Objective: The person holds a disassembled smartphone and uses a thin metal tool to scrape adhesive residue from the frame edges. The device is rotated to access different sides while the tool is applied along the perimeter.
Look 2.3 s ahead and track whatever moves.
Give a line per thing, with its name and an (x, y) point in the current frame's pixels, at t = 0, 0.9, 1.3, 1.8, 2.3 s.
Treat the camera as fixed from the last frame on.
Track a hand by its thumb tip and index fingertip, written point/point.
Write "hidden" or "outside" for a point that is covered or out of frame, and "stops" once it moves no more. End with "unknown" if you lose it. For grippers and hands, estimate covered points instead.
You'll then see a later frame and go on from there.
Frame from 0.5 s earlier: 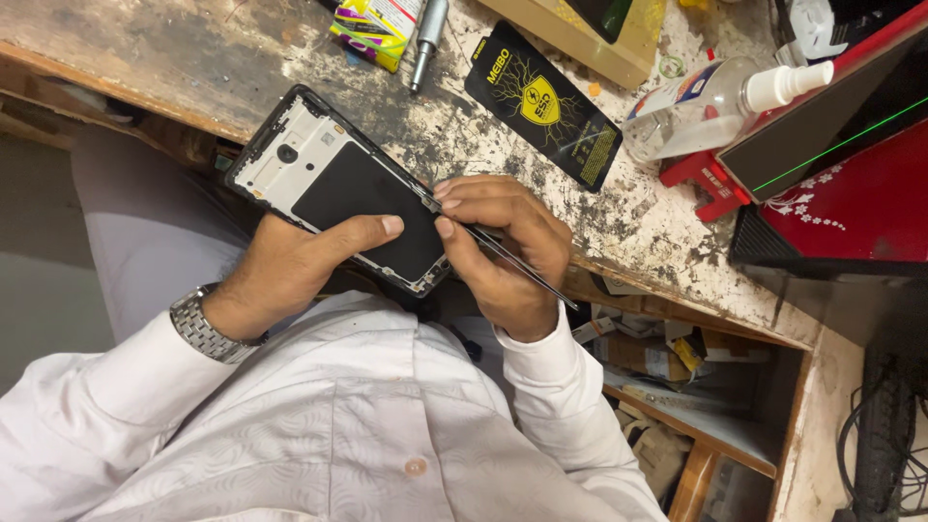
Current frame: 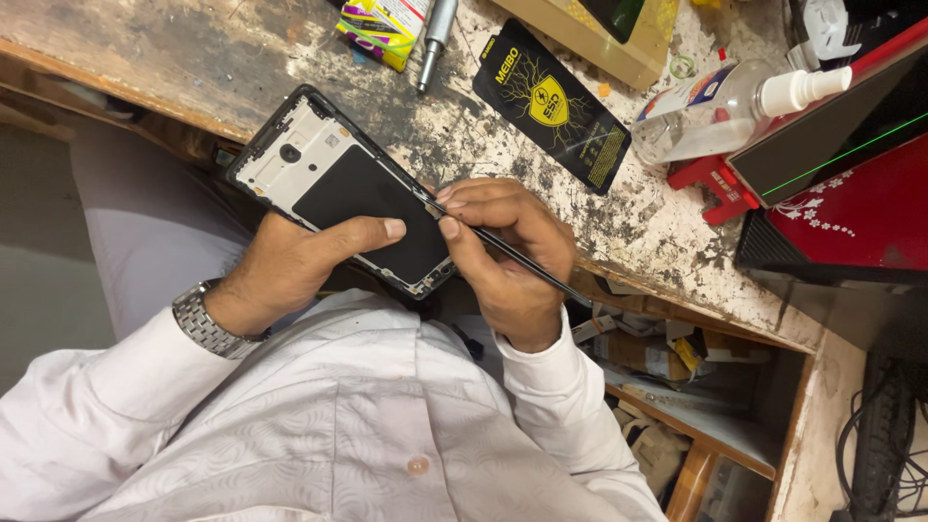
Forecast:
disassembled smartphone frame: (345, 193) (347, 196) (355, 192) (439, 233) (516, 267)
thin dark metal tweezers: (513, 254) (500, 259) (495, 234) (525, 264) (611, 305)
left hand: (390, 231)/(400, 199) (389, 234)/(399, 205) (398, 230)/(405, 194) (472, 290)/(479, 258) (537, 316)/(540, 296)
right hand: (446, 221)/(460, 220) (435, 218)/(449, 220) (454, 198)/(451, 178) (500, 262)/(519, 240) (594, 275)/(603, 267)

